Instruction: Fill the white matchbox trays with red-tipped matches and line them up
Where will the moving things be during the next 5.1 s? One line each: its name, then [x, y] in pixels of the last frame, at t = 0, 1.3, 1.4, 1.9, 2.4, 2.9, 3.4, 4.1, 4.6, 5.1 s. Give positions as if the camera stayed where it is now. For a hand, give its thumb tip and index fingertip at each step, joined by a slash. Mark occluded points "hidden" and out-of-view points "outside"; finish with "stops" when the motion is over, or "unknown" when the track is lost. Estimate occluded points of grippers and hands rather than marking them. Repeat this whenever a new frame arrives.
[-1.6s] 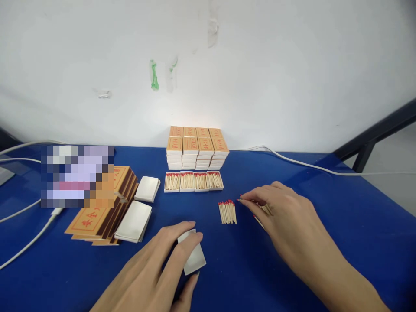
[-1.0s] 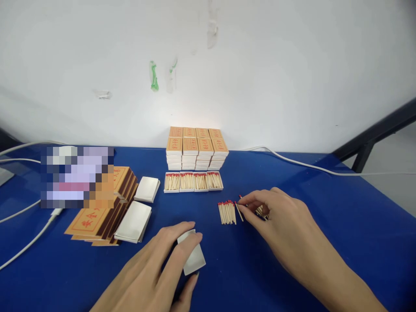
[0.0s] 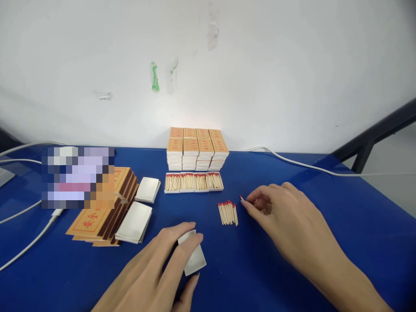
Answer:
red-tipped match: [244, 202] [248, 226] [243, 220] [237, 215] hidden hidden hidden hidden hidden hidden
red-tipped match: hidden hidden hidden hidden hidden hidden [261, 219] [245, 216] [236, 214] hidden
right hand: [247, 199]/[251, 209] [246, 210]/[253, 225] [241, 205]/[248, 219] [242, 192]/[247, 205] unknown

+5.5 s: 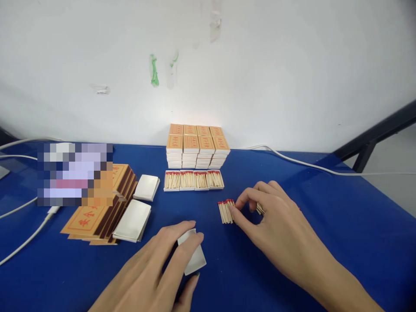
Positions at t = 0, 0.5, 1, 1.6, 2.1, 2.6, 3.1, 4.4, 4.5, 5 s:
red-tipped match: hidden hidden [255, 206] [253, 204] [247, 207] [235, 211] hidden hidden hidden hidden
red-tipped match: hidden hidden hidden hidden hidden hidden [248, 203] [256, 210] [255, 204] [251, 205]
right hand: [232, 204]/[240, 216] [242, 197]/[249, 209] [262, 201]/[266, 216] [259, 200]/[268, 218] [242, 199]/[251, 211] [233, 200]/[241, 212] [250, 200]/[261, 213] [257, 199]/[269, 215] [259, 201]/[271, 219] [248, 196]/[256, 209]

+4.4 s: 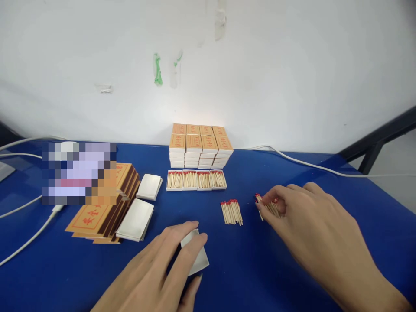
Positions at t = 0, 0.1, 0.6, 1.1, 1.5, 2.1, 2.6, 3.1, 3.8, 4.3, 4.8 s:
red-tipped match: [259, 211] [258, 205] [254, 206] [234, 211] hidden hidden hidden hidden hidden hidden hidden
red-tipped match: hidden hidden hidden hidden hidden [258, 206] [238, 212] hidden hidden hidden hidden
right hand: [261, 200]/[273, 216] [263, 202]/[275, 221] [252, 197]/[260, 210] [235, 202]/[242, 215] [261, 199]/[271, 213] [269, 206]/[277, 225] [241, 207]/[246, 219] [249, 195]/[253, 206] [236, 203]/[243, 216] [233, 200]/[240, 213] [226, 215]/[207, 201]

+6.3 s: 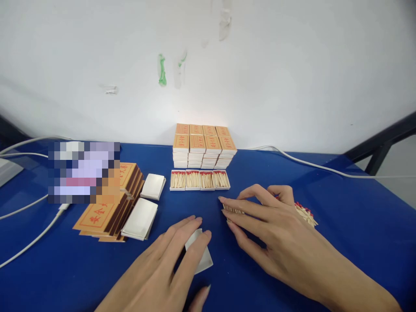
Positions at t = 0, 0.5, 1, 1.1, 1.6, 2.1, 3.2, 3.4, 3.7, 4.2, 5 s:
red-tipped match: hidden hidden [261, 201] [261, 201] [258, 202] [231, 207] hidden hidden hidden hidden hidden
right hand: [232, 218]/[224, 221] [233, 213]/[224, 203] [263, 193]/[264, 197] [265, 194]/[272, 206] [257, 197]/[267, 211] [232, 202]/[239, 218] [251, 212]/[248, 210] [249, 216]/[250, 218] [248, 213]/[256, 221] [244, 198]/[253, 216] [263, 194]/[270, 204]

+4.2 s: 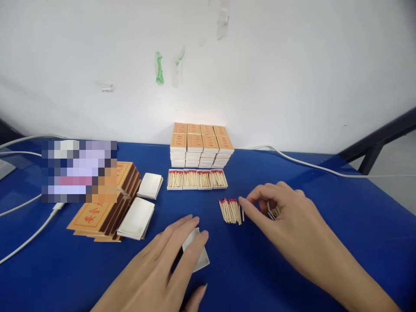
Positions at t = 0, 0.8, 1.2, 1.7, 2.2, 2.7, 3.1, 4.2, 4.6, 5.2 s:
red-tipped match: hidden [260, 198] [254, 206] [232, 209] hidden hidden hidden hidden hidden hidden
red-tipped match: hidden hidden hidden hidden [254, 206] [252, 203] [232, 209] hidden hidden hidden
red-tipped match: hidden hidden hidden hidden [257, 218] [257, 218] [255, 220] [251, 224] [253, 226] [233, 210]
right hand: [240, 198]/[249, 215] [260, 193]/[266, 203] [256, 199]/[264, 212] [232, 196]/[240, 210] [250, 187]/[257, 200] [252, 199]/[261, 212] [234, 203]/[241, 218] [250, 204]/[259, 217] [249, 213]/[263, 230] [230, 196]/[239, 212]

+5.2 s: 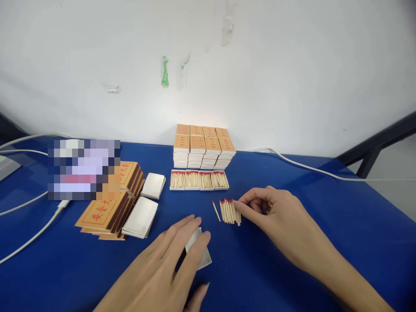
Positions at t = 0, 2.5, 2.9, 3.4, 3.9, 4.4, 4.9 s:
red-tipped match: [216, 211] [216, 211] [213, 213] [230, 210] hidden hidden hidden
red-tipped match: [266, 223] [266, 223] [266, 223] [266, 223] [266, 223] [264, 223] [239, 210]
left hand: [196, 271]/[205, 238] [194, 280]/[210, 242] [193, 274]/[203, 243] [194, 271]/[203, 240] stops
right hand: [232, 197]/[241, 213] [221, 252]/[212, 239] [219, 211]/[219, 227] [231, 201]/[239, 217] [252, 192]/[258, 204] [262, 219]/[272, 229] [241, 205]/[248, 222]

